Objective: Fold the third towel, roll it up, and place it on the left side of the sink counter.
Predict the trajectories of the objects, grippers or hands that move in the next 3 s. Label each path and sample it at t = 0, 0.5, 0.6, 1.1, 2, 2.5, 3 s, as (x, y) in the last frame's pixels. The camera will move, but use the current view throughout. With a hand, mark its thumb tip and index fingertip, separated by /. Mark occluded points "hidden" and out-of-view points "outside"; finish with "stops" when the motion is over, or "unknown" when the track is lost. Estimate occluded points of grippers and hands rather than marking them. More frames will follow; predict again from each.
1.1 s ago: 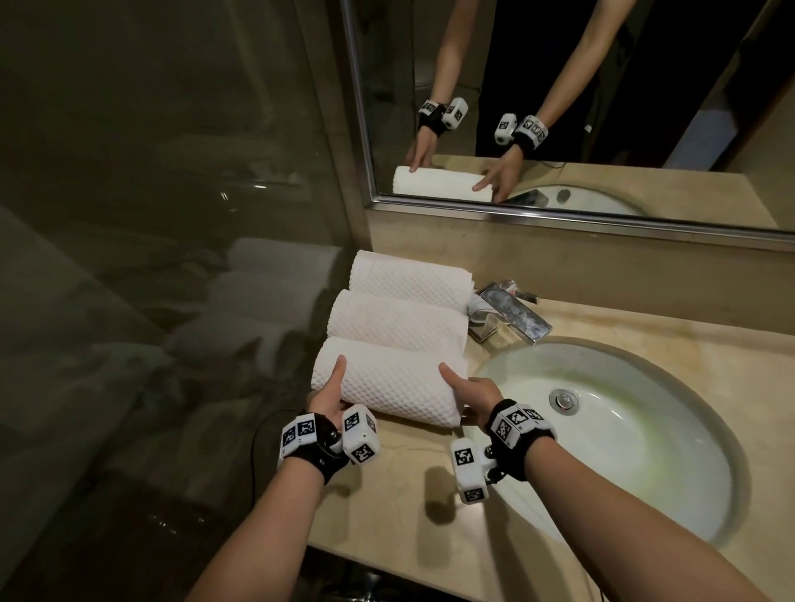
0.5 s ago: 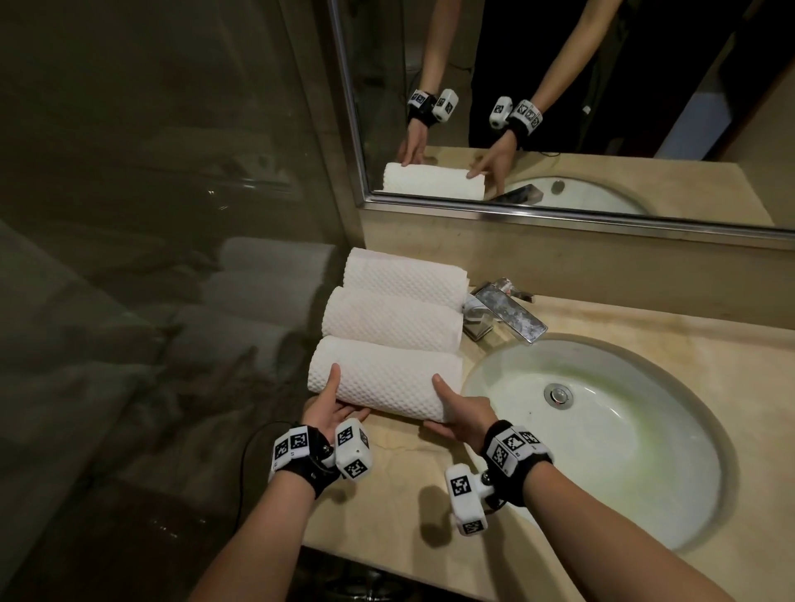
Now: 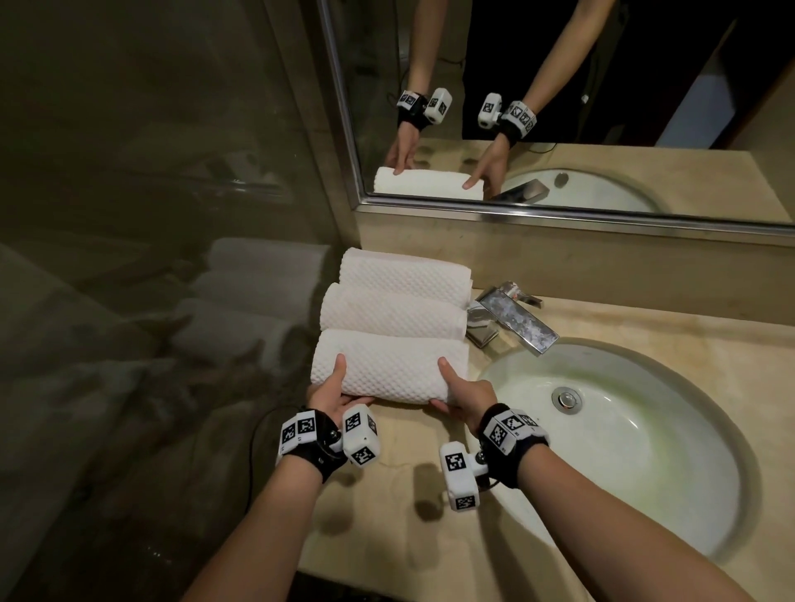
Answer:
left hand: (349, 356)/(351, 372) (349, 349)/(350, 370) (347, 351)/(348, 370) (373, 356)/(370, 369) (361, 377)/(354, 393) (386, 360)/(379, 370) (391, 360)/(389, 386)
right hand: (436, 359)/(447, 381) (439, 358)/(445, 381) (437, 361)/(443, 382) (439, 372)/(446, 392) (458, 357)/(470, 347) (447, 289)/(448, 282) (447, 285)/(455, 271)

